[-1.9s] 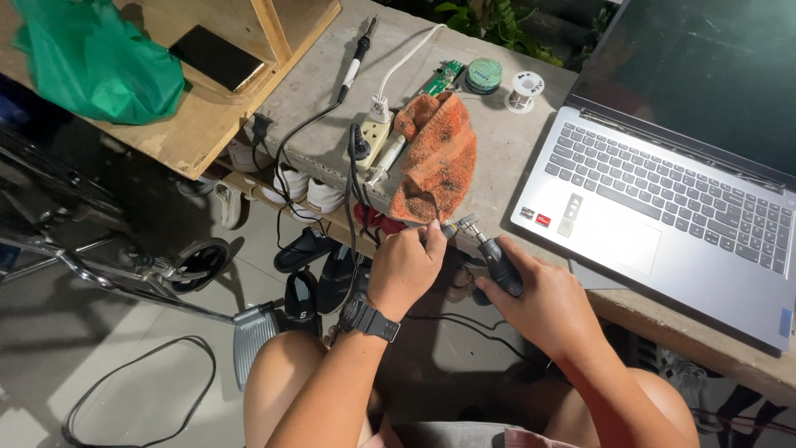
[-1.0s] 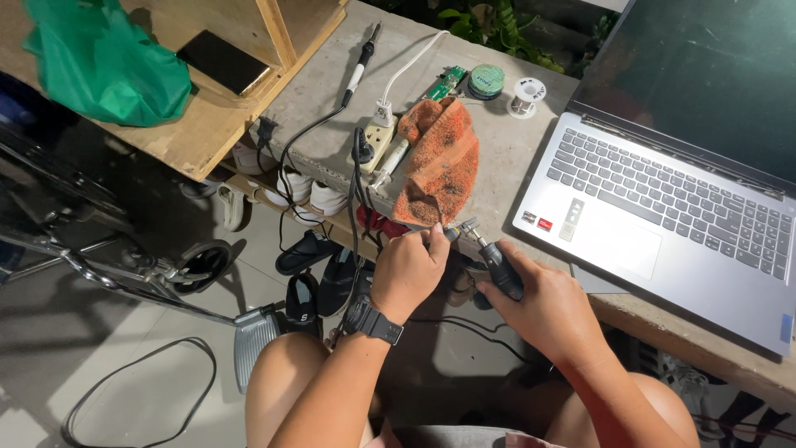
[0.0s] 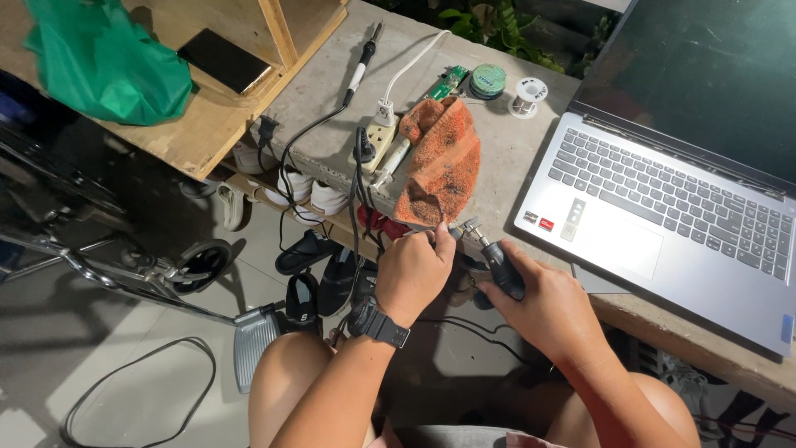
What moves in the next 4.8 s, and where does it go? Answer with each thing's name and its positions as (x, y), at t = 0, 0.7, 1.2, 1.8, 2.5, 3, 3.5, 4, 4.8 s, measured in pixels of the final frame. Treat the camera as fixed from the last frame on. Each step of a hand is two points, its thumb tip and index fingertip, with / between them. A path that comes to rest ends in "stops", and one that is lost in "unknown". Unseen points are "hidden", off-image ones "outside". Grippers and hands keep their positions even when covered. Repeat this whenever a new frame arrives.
black rotary tool: (505, 273) (505, 273) (504, 273) (504, 272) (529, 272) (531, 267) (527, 267) (528, 264) (545, 292)
yellow and black pliers: (451, 235) (452, 235) (452, 235) (451, 234) (448, 236) (479, 427) hidden hidden (457, 283)
left hand: (443, 230)/(434, 250) (442, 229)/(436, 253) (445, 230)/(435, 253) (441, 230)/(435, 255) (450, 242)/(438, 241) (433, 306)/(509, 331) unknown
right hand: (490, 289)/(504, 245) (490, 289)/(505, 244) (489, 289)/(504, 243) (488, 289)/(502, 244) (510, 281)/(528, 245) (512, 271)/(526, 242) (507, 273)/(523, 244) (508, 270)/(526, 242) (514, 270)/(521, 250)

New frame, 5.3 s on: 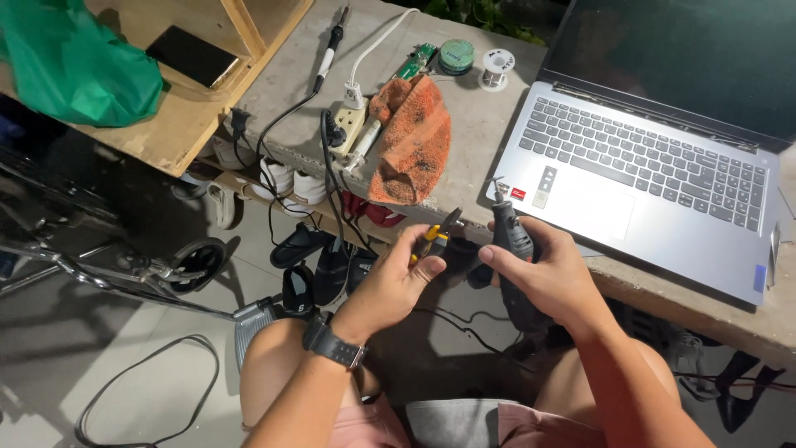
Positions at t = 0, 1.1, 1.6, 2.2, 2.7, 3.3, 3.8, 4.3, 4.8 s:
black rotary tool: (515, 259) (514, 254) (512, 256) (593, 289) (602, 330) (651, 340) outside (783, 266) outside
yellow and black pliers: (432, 240) (403, 175) (409, 194) (510, 281) (519, 333) (570, 334) (556, 311) (537, 300) (499, 298)
metal tweezers: (774, 244) (774, 244) (774, 244) (774, 244) (774, 244) (774, 244) (774, 244) (774, 244) (677, 233)
small metal connector: (460, 223) (442, 191) stops
left hand: (441, 259)/(432, 231) (386, 160)/(410, 186) (419, 204)/(411, 197) (543, 305)/(538, 299) (564, 374)/(553, 348) (618, 378)/(595, 349) (585, 335)/(574, 319) (561, 320)/(557, 307) (524, 313)/(514, 307)
right hand: (483, 256)/(493, 232) (483, 250)/(492, 238) (480, 251)/(495, 234) (608, 249)/(591, 241) (613, 355)/(612, 273) (643, 352)/(645, 307) (785, 283)/outside (769, 272)/outside (768, 254)/(768, 253)

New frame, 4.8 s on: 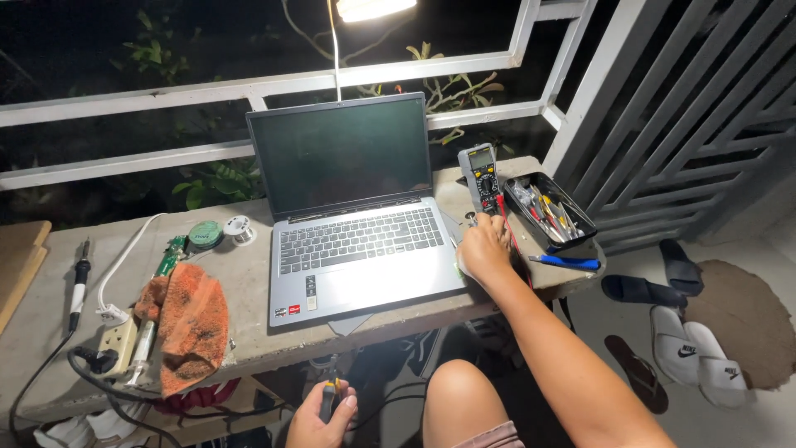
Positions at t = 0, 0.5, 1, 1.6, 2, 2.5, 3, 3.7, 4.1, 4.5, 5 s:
yellow and black pliers: (330, 396) (279, 395) (227, 389) (225, 389) (228, 391) (240, 394) stops
metal tweezers: (404, 274) (340, 304) (263, 340) (253, 335) (244, 337) (258, 345) (256, 353) (253, 360) stops
small metal connector: (233, 343) (233, 343) (233, 343) (233, 343) (229, 349) (226, 352) (220, 360) (217, 364) stops
left hand: (352, 393)/(349, 393) (302, 396)/(301, 387) (241, 396)/(243, 386) (234, 404)/(244, 398) (239, 406)/(246, 397) (239, 393)/(269, 381) (229, 393)/(270, 378) (227, 391)/(269, 376) (228, 385)/(263, 380) stops
right hand: (469, 250)/(470, 249) (498, 252)/(497, 258) (281, 330)/(272, 322) (270, 323)/(276, 324) (258, 327)/(266, 327) (270, 339)/(264, 339) (263, 351)/(256, 349) (262, 358)/(253, 357) stops

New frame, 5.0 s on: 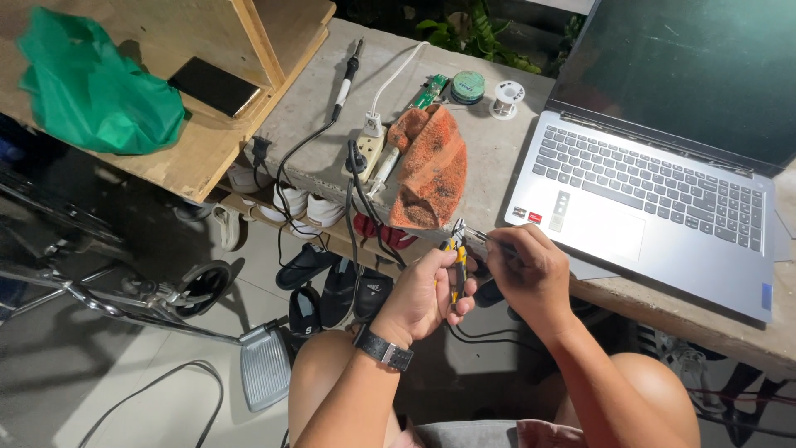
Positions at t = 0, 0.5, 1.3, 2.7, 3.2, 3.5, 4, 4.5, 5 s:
black rotary tool: hidden hidden hidden outside outside (630, 271) (501, 272) stops
yellow and black pliers: (455, 259) (454, 258) (448, 252) (539, 306) (576, 326) (540, 322) (434, 311) (401, 298) (415, 236)
metal tweezers: (491, 241) (490, 240) (489, 240) (489, 168) stops
small metal connector: (461, 224) (461, 224) (456, 220) (554, 291) (594, 305) (550, 296) (438, 282) (407, 267) (439, 224)
left hand: (457, 253)/(479, 268) (456, 252)/(478, 267) (460, 243)/(462, 263) (563, 319)/(537, 323) (608, 343)/(576, 346) (578, 339)/(547, 346) (470, 324)/(454, 333) (433, 304)/(419, 317) (423, 245)/(415, 251)
right hand: (494, 245)/(490, 241) (493, 245)/(489, 240) (492, 242)/(490, 237) (776, 291)/outside outside (656, 262)/(598, 240) (510, 283)/(486, 253) (516, 298)/(482, 266) (503, 307)/(482, 257)

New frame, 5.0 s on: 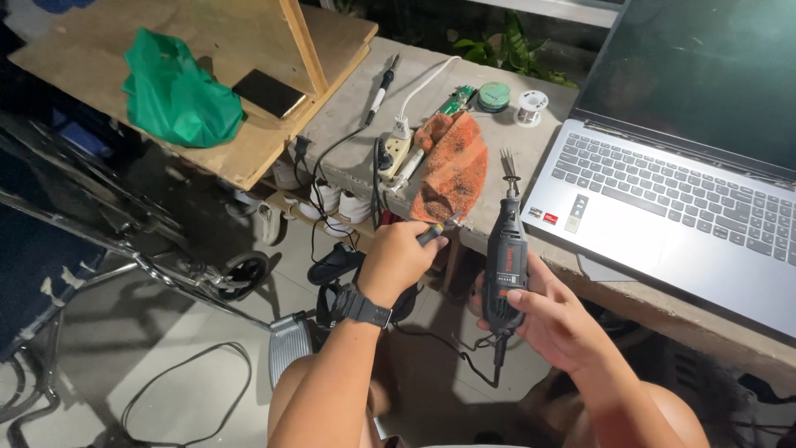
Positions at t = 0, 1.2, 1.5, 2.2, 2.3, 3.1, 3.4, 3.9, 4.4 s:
black rotary tool: (505, 268) (511, 294) (508, 300) (520, 274) (521, 272) (516, 268) stops
yellow and black pliers: (433, 231) (455, 221) (455, 222) (463, 226) (463, 231) stops
small metal connector: (458, 223) (478, 218) (479, 219) stops
left hand: (439, 240)/(432, 245) (453, 229)/(441, 235) (439, 228)/(436, 237) (456, 234)/(444, 236) (457, 238)/(446, 238) (460, 240)/(454, 237) stops
right hand: (507, 296)/(492, 250) (509, 323)/(501, 278) (502, 327)/(503, 268) (503, 286)/(518, 240) (501, 281)/(518, 236) (500, 282)/(513, 236) stops

